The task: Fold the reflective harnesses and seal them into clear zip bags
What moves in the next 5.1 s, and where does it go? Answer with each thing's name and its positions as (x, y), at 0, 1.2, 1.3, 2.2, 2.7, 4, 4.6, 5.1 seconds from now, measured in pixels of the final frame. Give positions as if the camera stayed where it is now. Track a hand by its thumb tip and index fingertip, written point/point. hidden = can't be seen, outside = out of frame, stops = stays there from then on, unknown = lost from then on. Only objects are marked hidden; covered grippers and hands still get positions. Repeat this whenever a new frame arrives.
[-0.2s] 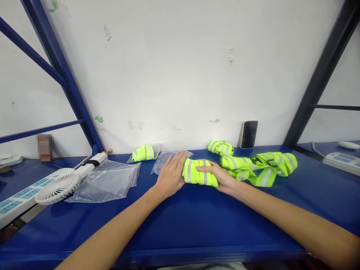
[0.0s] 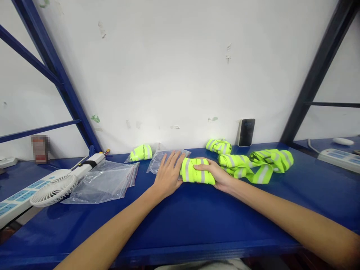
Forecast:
rolled neon yellow reflective harness: (198, 171) (199, 168) (197, 170) (195, 168) (192, 174) (191, 172) (192, 174) (189, 175)
clear zip bag: (161, 160) (167, 161) (164, 161) (173, 161) (169, 164) (171, 167) (168, 168) (172, 168)
left hand: (181, 175)/(185, 155) (187, 176)/(191, 156) (186, 178)/(191, 156) (180, 172)/(185, 151) (185, 179)/(188, 159) (192, 181)/(191, 168) (193, 181)/(193, 167) (189, 183)/(192, 166)
right hand: (193, 167)/(193, 161) (195, 163)/(196, 158) (194, 166)/(195, 159) (195, 176)/(192, 159) (196, 180)/(187, 172) (197, 180)/(187, 166) (193, 178)/(187, 169) (198, 180)/(189, 165)

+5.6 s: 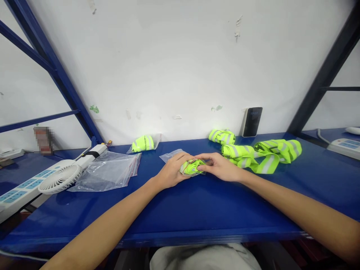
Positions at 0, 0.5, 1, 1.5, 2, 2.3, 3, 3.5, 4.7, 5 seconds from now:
rolled neon yellow reflective harness: (192, 167) (181, 159) (189, 162) (187, 167) (195, 185) (200, 193) (200, 188) (202, 188) (196, 190) (202, 191)
clear zip bag: (175, 159) (184, 164) (185, 161) (187, 162) (196, 182) (202, 191) (200, 186) (202, 186) (196, 187) (202, 188)
left hand: (195, 175)/(197, 161) (200, 175)/(209, 168) (194, 171)/(198, 155) (183, 145)/(181, 151) (182, 154)/(187, 159) (190, 159)/(195, 164) (187, 154)/(185, 158) (187, 156)/(185, 160) (186, 156)/(184, 164) (185, 155)/(182, 163)
right hand: (197, 168)/(191, 161) (204, 164)/(205, 163) (202, 157)/(196, 154) (205, 146)/(206, 143) (203, 154)/(198, 150) (198, 166)/(202, 170) (197, 159)/(199, 162) (190, 160)/(189, 161) stops

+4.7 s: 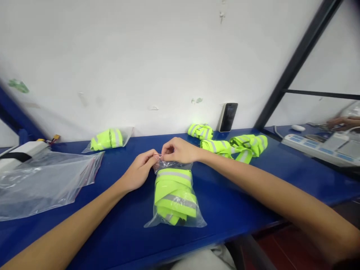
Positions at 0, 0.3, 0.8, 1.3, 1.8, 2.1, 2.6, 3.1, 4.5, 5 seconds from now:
rolled neon yellow reflective harness: (174, 195) (180, 195) (167, 176) (164, 147) (145, 139) (154, 145) (147, 143) (148, 136) stops
clear zip bag: (174, 191) (181, 192) (167, 171) (163, 143) (145, 132) (155, 143) (150, 143) (152, 136) stops
rolled neon yellow reflective harness: (200, 131) (200, 131) (200, 131) (200, 131) (200, 131) (200, 131) (200, 131) (200, 131) (177, 150) (170, 170)
clear zip bag: hidden hidden hidden hidden hidden hidden (38, 187) (48, 186) (109, 193) (109, 193)
left hand: (163, 156)/(161, 166) (161, 156)/(158, 166) (144, 142)/(140, 153) (138, 120)/(139, 124) (122, 108)/(123, 103) (112, 148)/(114, 145) (64, 211)/(75, 189) (44, 208)/(61, 187) (165, 156)/(162, 140) (168, 177)/(177, 159)
right hand: (165, 160)/(167, 162) (168, 161)/(169, 162) (182, 143)/(185, 146) (181, 118)/(182, 122) (160, 112)/(163, 116) (176, 137)/(172, 128) (154, 147)/(152, 140) (190, 117)/(193, 115) (175, 160)/(175, 135) (178, 178)/(165, 157)

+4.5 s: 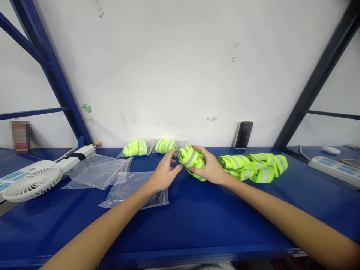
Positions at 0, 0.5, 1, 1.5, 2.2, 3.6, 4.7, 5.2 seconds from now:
rolled neon yellow reflective harness: (192, 160) (186, 177) (184, 177) (187, 170) (182, 181) (183, 170) (183, 173) (181, 176)
clear zip bag: (136, 190) (136, 190) (141, 189) (146, 179) (151, 170) (152, 167) (148, 170) (146, 172)
left hand: (182, 165)/(179, 150) (185, 183)/(193, 168) (172, 186)/(170, 192) (167, 182)/(169, 181) (171, 174)/(166, 179) (176, 183)/(177, 159) (174, 181)/(179, 164) (174, 183)/(178, 163)
right hand: (190, 169)/(191, 147) (191, 186)/(181, 165) (191, 187)/(178, 170) (191, 180)/(182, 164) (192, 192)/(177, 178) (189, 181)/(179, 167) (184, 182)/(184, 163) (188, 185)/(183, 163)

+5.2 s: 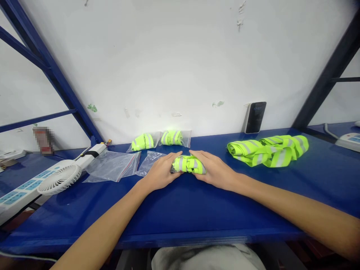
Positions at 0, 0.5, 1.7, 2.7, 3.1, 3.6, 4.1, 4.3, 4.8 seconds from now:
left hand: (182, 171)/(184, 152) (186, 172)/(185, 159) (189, 171)/(189, 159) (188, 175)/(187, 159) (190, 177)/(187, 158) (187, 174)/(189, 158) (189, 173)/(187, 155) (189, 173)/(186, 153) (191, 172)/(189, 154)
right hand: (197, 173)/(189, 152) (197, 171)/(188, 161) (195, 170)/(191, 167) (199, 176)/(184, 168) (199, 175)/(186, 171) (195, 174)/(189, 169) (193, 174)/(188, 164) stops

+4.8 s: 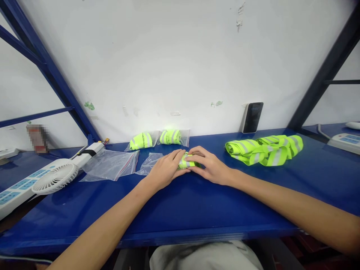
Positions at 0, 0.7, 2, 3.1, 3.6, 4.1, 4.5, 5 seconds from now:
rolled neon yellow reflective harness: (188, 161) (185, 154) (191, 160) (187, 155) (186, 156) (182, 148) (185, 156) (184, 158)
clear zip bag: (155, 164) (172, 162) (189, 165) (180, 165) (178, 164) (177, 153) (185, 154) (184, 156)
left hand: (190, 171)/(188, 153) (190, 164)/(184, 148) (196, 167)/(189, 144) (187, 146)/(181, 129) (187, 149)/(180, 127) (183, 136)/(177, 130) (181, 140)/(176, 141) (181, 139)/(176, 141)
right hand: (192, 168)/(184, 163) (196, 163)/(189, 147) (203, 164)/(202, 150) (204, 149)/(201, 146) (196, 150)/(204, 152) (199, 148)/(196, 142) (197, 139)/(192, 139) (197, 145)/(190, 143)

